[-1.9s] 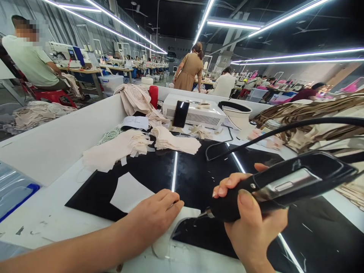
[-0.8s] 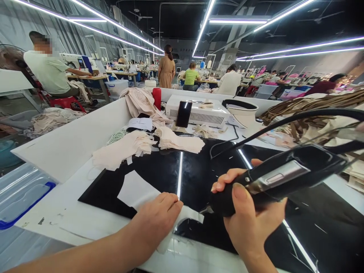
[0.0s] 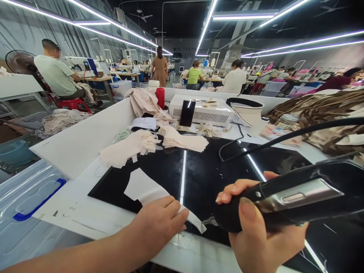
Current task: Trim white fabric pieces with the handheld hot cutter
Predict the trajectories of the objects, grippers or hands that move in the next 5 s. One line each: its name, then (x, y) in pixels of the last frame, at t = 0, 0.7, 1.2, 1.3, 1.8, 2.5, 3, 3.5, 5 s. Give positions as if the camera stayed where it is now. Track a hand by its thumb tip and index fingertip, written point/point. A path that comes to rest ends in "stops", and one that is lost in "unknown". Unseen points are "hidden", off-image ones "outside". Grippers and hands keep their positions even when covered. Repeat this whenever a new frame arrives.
black handheld hot cutter: (287, 199) (262, 179) (252, 170) (249, 169) (235, 166) (226, 162) (299, 177) (302, 194) (293, 193)
white fabric piece: (154, 194) (158, 197) (158, 196) (158, 196) (156, 194) (155, 194) (155, 188) (184, 203) (174, 197)
right hand: (235, 190)/(268, 174) (228, 177)/(248, 160) (216, 172)/(234, 155) (215, 171)/(232, 155) (205, 167)/(222, 150) (197, 164)/(212, 150) (252, 173)/(271, 157) (255, 193)/(272, 170) (243, 196)/(261, 172)

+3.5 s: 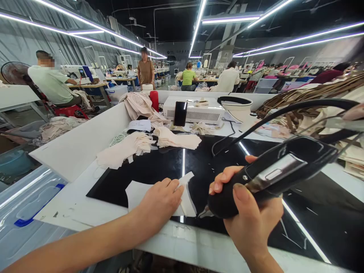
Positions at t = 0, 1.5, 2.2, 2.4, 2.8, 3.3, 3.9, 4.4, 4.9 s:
black handheld hot cutter: (268, 176) (261, 175) (256, 177) (254, 175) (246, 169) (239, 168) (235, 167) (233, 166) (231, 165)
white fabric piece: (180, 199) (170, 193) (171, 191) (172, 191) (171, 191) (171, 191) (170, 194) (177, 210) (177, 212)
left hand: (176, 197)/(181, 192) (187, 218)/(192, 217) (182, 217)/(190, 217) (181, 217)/(190, 216) (180, 217)/(188, 218) (178, 216)/(188, 217) (184, 228)/(186, 218) (177, 223)/(177, 213) (175, 224)/(181, 212)
right hand: (232, 179)/(248, 159) (222, 182)/(239, 161) (221, 181)/(238, 161) (221, 179)/(238, 159) (215, 171)/(230, 154) (212, 170)/(227, 154) (205, 170)/(221, 153) stops

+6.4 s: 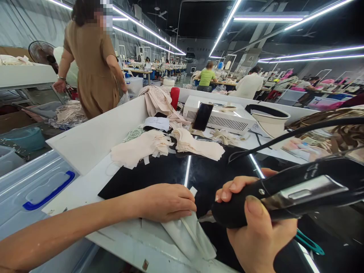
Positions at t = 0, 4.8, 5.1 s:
white fabric piece: (185, 227) (179, 187) (198, 157)
left hand: (193, 215)/(196, 215) (181, 164)/(171, 177) (187, 141)/(180, 151)
right hand: (244, 190)/(263, 172) (185, 182)/(188, 191) (202, 159)/(202, 167)

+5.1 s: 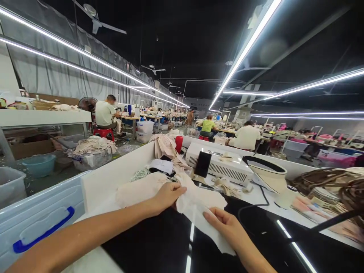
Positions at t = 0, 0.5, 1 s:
white fabric piece: (199, 206) (199, 191) (196, 191)
left hand: (188, 187)/(182, 197) (189, 179)/(185, 178) (179, 174)/(176, 172)
right hand: (203, 210)/(205, 220) (216, 192)/(219, 192) (210, 208)/(207, 201)

